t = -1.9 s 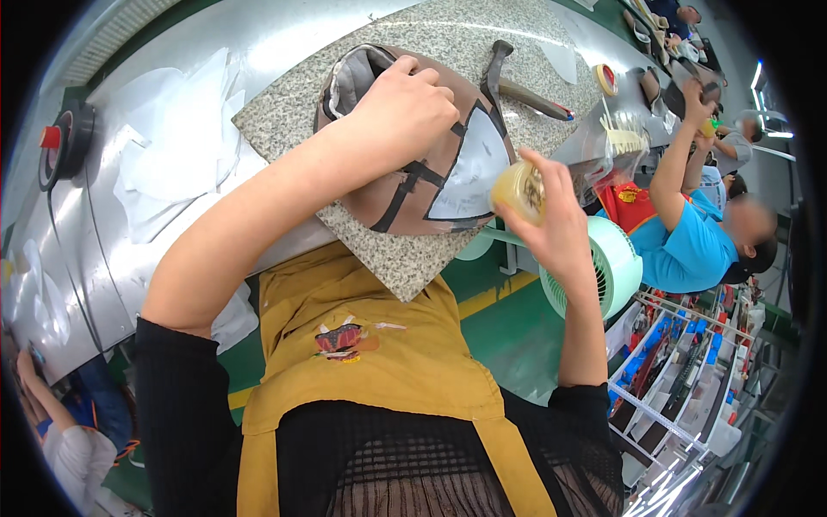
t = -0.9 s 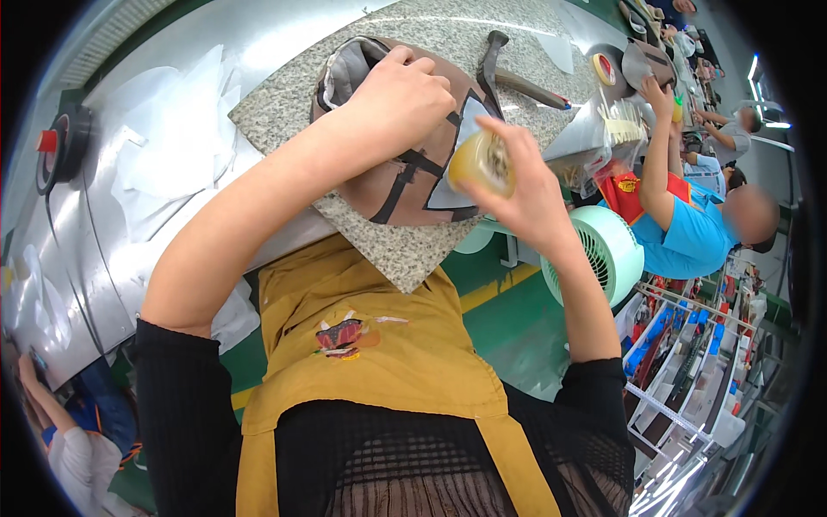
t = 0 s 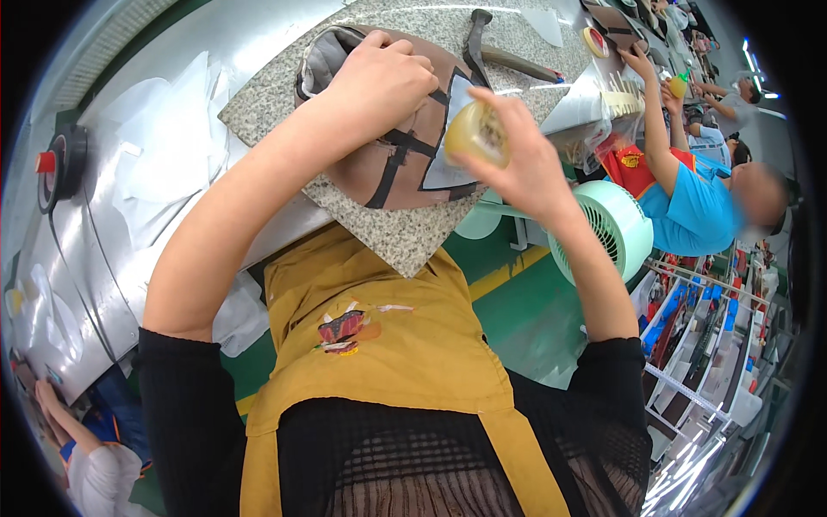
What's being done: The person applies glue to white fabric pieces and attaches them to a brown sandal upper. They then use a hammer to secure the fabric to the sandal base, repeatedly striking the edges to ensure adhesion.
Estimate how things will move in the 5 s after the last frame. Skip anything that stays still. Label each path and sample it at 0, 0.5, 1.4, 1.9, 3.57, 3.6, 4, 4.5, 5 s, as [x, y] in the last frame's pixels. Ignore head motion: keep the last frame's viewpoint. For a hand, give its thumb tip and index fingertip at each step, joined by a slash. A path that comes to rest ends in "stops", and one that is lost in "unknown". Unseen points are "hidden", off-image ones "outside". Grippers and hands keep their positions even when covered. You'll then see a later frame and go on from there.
brown shoe upper with black tape: [401, 136] [401, 134] [401, 137] [400, 135] [372, 124] [366, 126] [375, 129] [371, 130] [384, 123]
yellow glue bottle: [477, 134] [524, 145] [496, 118] [483, 162] [568, 17] stops
wooden-handled hammer: [499, 58] [499, 58] [499, 58] [499, 58] [511, 5] stops
red and blue thread snips: [556, 76] [556, 76] [556, 76] [556, 76] [556, 76] [556, 76] [485, 32] outside outside
left hand: [411, 96]/[412, 87] [409, 96]/[408, 88] [409, 98]/[408, 90] [407, 98]/[407, 90] [306, 213]/[300, 187] [310, 218]/[302, 193] [337, 225]/[329, 200] [338, 234]/[328, 207] [340, 231]/[344, 187]
right hand: [465, 152]/[474, 89] [506, 161]/[528, 103] [480, 134]/[491, 73] [479, 177]/[482, 114] [508, 13]/outside [513, 24]/[520, 10] [477, 40]/[478, 35] outside [385, 151]/[397, 113]

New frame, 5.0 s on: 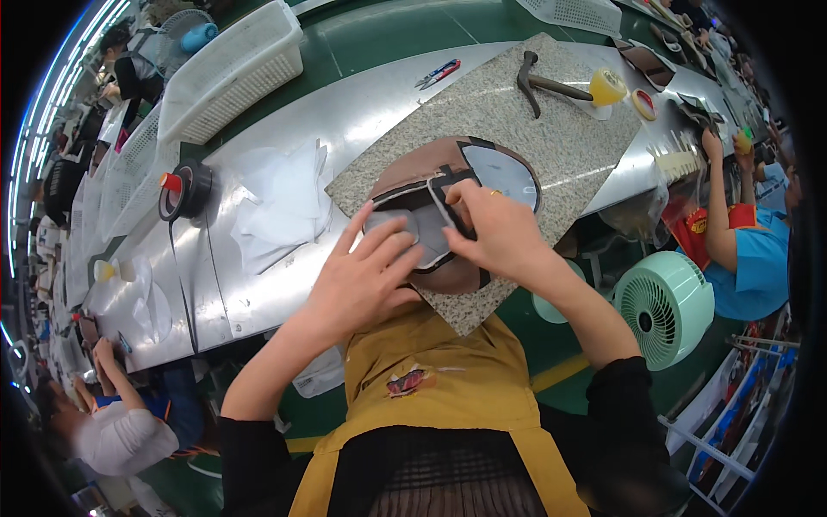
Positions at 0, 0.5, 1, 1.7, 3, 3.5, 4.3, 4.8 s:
brown shoe upper with black tape: [446, 207] [458, 146] [458, 127] [453, 126] [502, 237] [513, 311] [492, 393] [524, 384]
left hand: [410, 288]/[414, 254] [415, 124]/[431, 122] [430, 135]/[422, 112] [339, 133]/[358, 104] [392, 186]/[429, 196] [422, 271]/[457, 266] [497, 371]/[492, 357] [518, 370]/[520, 357]
right hand: [448, 229]/[456, 199] [587, 203]/[591, 185] [478, 199]/[518, 147] [591, 137]/[577, 136] [571, 193]/[570, 157] [590, 271]/[587, 243] [519, 344]/[502, 325] [545, 361]/[540, 350]

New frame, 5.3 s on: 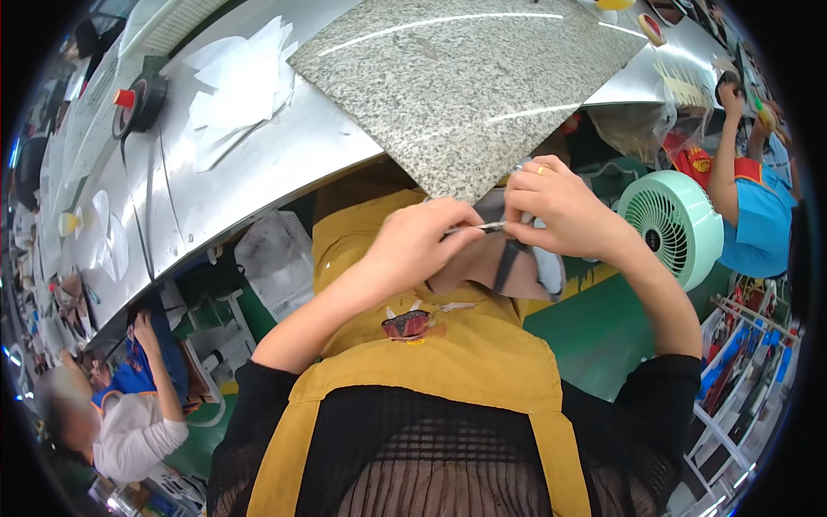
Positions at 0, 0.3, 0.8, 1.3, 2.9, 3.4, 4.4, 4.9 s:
brown shoe upper with black tape: [498, 258] [467, 239] [470, 229] stops
wooden-handled hammer: outside outside hidden hidden [572, 140] [565, 193] [545, 219] [555, 213]
left hand: [473, 235]/[472, 225] [454, 200]/[456, 194] [449, 197]/[456, 187] [475, 187]/[478, 178] [465, 199]/[490, 185] [460, 200]/[481, 188] [447, 193]/[471, 180] [442, 194]/[467, 183]
right hand: [512, 226]/[522, 220] [497, 207]/[502, 203] [495, 188]/[501, 185] [507, 186]/[512, 182] [557, 154]/[549, 137] [536, 210]/[531, 187] [527, 232]/[527, 200] [529, 228]/[527, 191]

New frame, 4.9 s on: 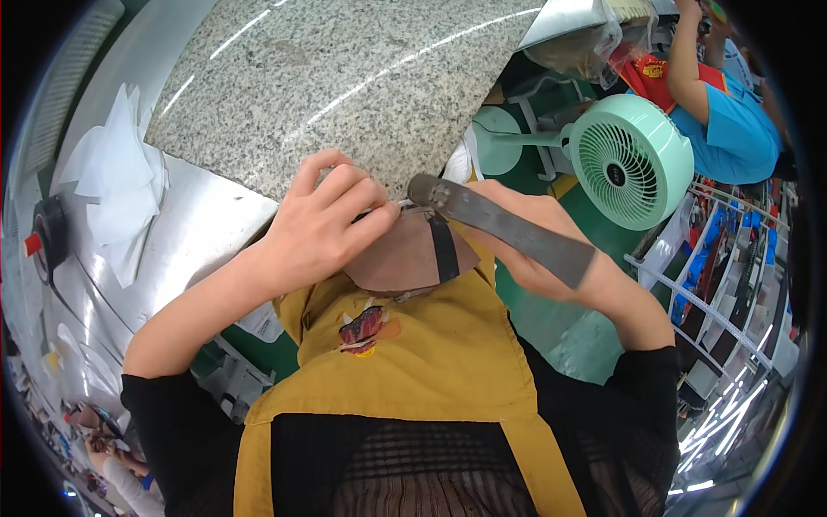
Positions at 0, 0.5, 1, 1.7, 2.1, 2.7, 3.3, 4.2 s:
brown shoe upper with black tape: [411, 251] [405, 251] [393, 253] [409, 246] [411, 247] [409, 249] [404, 250] [401, 251]
wooden-handled hammer: [501, 226] [502, 220] [469, 258] [372, 56] [393, 58] stops
left hand: [364, 225]/[389, 205] [357, 228]/[382, 212] [357, 229]/[380, 208] [343, 232]/[367, 212] [341, 238]/[363, 215] [338, 237]/[360, 215] [335, 238]/[357, 216] [331, 234]/[355, 214]
right hand: [474, 246]/[462, 204] [471, 243]/[453, 197] [447, 258]/[441, 222] [398, 74]/[393, 40] [553, 166]/[544, 160] [572, 157]/[561, 147] [573, 157]/[566, 146] [566, 157]/[555, 147]

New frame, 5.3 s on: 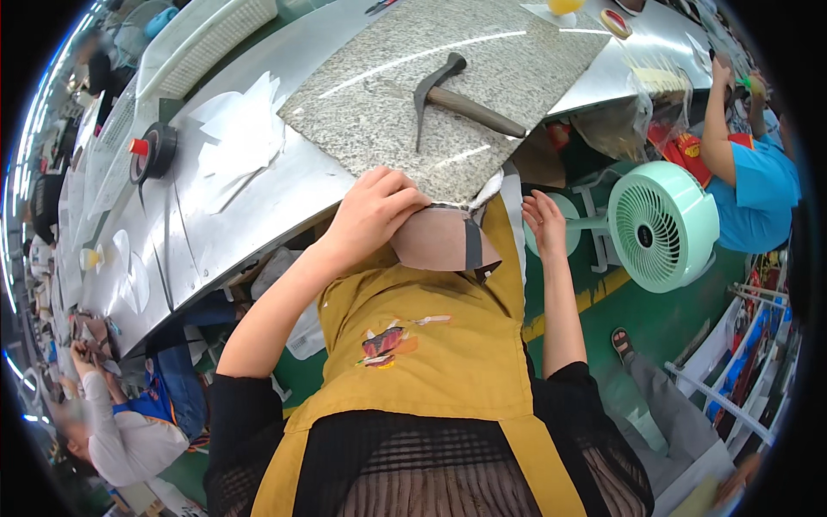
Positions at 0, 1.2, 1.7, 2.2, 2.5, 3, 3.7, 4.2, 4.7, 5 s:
brown shoe upper with black tape: [446, 238] [429, 213] [405, 216] [404, 217] [404, 217] [404, 217] [417, 215] [419, 217] stops
left hand: [412, 208]/[422, 201] [369, 190]/[378, 184] [347, 191]/[354, 187] [348, 191]/[354, 186] [348, 190]/[354, 185] [347, 190]/[354, 186] [359, 194]/[364, 189] [361, 194]/[367, 190] [365, 194]/[370, 191] [369, 194]/[372, 190]
right hand: [541, 195]/[532, 191] [468, 252]/[460, 244] [469, 261]/[459, 255] [469, 257]/[460, 250] stops

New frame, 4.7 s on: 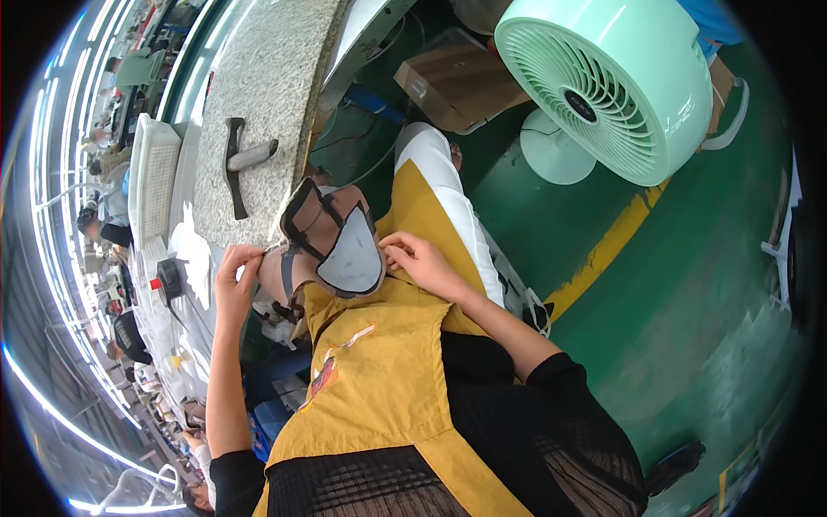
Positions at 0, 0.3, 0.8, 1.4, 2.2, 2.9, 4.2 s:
brown shoe upper with black tape: [324, 243] [323, 242] [319, 254] [303, 274] [302, 295] [301, 272] [318, 266]
left hand: [256, 260]/[259, 254] [257, 258]/[260, 253] [265, 258]/[268, 249] [284, 256]/[283, 246] [286, 277]/[285, 265] [289, 247]/[287, 236] [304, 252]/[305, 239]
right hand: [388, 250]/[382, 247] [391, 248]/[384, 245] [403, 241]/[396, 239] [264, 159]/[256, 139] [311, 275]/[308, 259] [308, 228]/[302, 220] unknown

